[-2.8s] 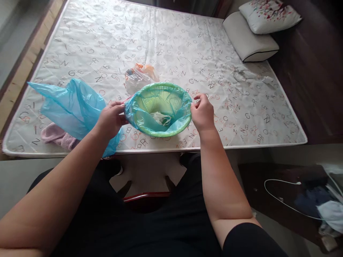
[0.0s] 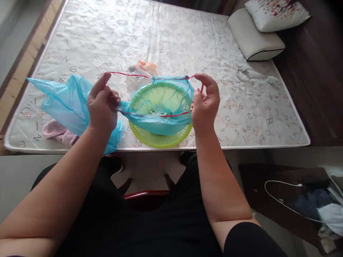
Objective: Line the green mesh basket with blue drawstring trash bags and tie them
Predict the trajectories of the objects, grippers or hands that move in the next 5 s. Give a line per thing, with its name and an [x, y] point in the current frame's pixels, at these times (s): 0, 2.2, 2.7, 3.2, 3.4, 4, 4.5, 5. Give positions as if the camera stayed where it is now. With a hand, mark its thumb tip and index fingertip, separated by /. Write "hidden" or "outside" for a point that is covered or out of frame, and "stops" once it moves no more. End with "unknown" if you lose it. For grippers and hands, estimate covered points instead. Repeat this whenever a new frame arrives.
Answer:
blue drawstring trash bag with trash: [160, 114] [163, 115] [177, 117] [160, 118] [165, 115] [168, 112] [170, 114] [164, 126]
left hand: [110, 89]/[108, 74] [143, 114]/[146, 112] [167, 135]/[165, 95] [176, 139]/[171, 140] [163, 126]/[159, 128] [155, 122]/[161, 114] [159, 123]/[163, 102] [162, 109]/[157, 96]
right hand: [182, 91]/[185, 75] [213, 56]/[222, 80] [236, 38]/[212, 90] [173, 81]/[184, 104] [275, 20]/[227, 98] [273, 67]/[258, 85] [266, 62]/[237, 90] [149, 96]/[157, 92]

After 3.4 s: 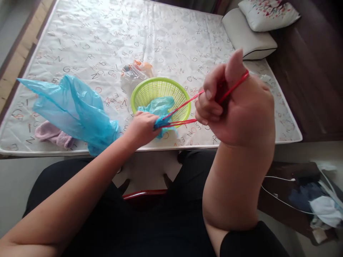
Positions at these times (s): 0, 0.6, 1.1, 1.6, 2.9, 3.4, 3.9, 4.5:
blue drawstring trash bag with trash: [160, 114] [163, 111] [165, 113] [159, 126] [159, 117] [156, 104] [157, 103] [155, 108]
left hand: [159, 126]/[155, 128] [151, 122]/[157, 114] [155, 123]/[158, 102] [157, 109]/[151, 96] [140, 91]/[146, 99] [104, 82]/[120, 88] [91, 79]/[102, 77] [109, 79]/[109, 72]
right hand: [256, 21]/[216, 96] [263, 66]/[249, 84] [255, 61]/[229, 88] [143, 95]/[151, 92] [182, 75]/[174, 89] [216, 74]/[206, 87] [229, 76]/[221, 73] [205, 75]/[200, 63]

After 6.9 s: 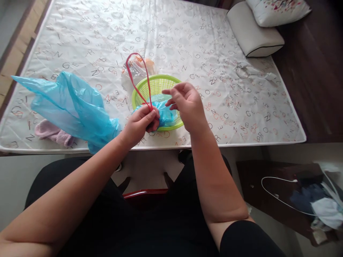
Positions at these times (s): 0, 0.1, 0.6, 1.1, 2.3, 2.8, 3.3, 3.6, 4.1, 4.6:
blue drawstring trash bag with trash: [162, 113] [162, 115] [152, 114] [159, 115] [157, 116] [159, 118] [159, 119] [160, 114] [160, 114] [157, 110]
left hand: [161, 110]/[157, 118] [163, 115]/[159, 122] [169, 127]/[160, 136] [154, 101]/[148, 107] [157, 109]/[151, 112] [155, 111]/[150, 111] [157, 118]/[153, 116] [156, 114]/[153, 112] [155, 111]/[151, 110] [125, 93]/[125, 98]
right hand: [169, 84]/[167, 91] [155, 95]/[160, 107] [150, 113]/[152, 109] [150, 101]/[157, 104] [152, 115]/[153, 113] [151, 100]/[154, 115] [154, 100]/[154, 104] [163, 91]/[165, 96] [183, 85]/[185, 85] [202, 84]/[202, 91]

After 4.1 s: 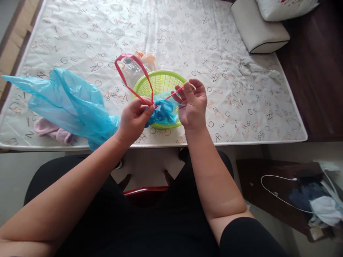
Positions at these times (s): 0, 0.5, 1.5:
left hand: [157, 108]/[152, 107] [125, 89]/[125, 94] [115, 94]/[120, 86]
right hand: [186, 81]/[188, 81] [206, 80]/[205, 88] [166, 110]/[169, 99]

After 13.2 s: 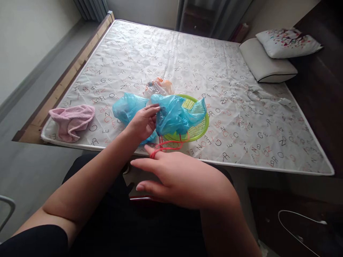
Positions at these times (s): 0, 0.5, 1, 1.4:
empty blue drawstring trash bag: [176, 117] [165, 118] [165, 114] [168, 110]
right hand: [138, 190]/[127, 169] [173, 115]/[184, 104] [196, 116]/[196, 115] [211, 111]/[210, 112]

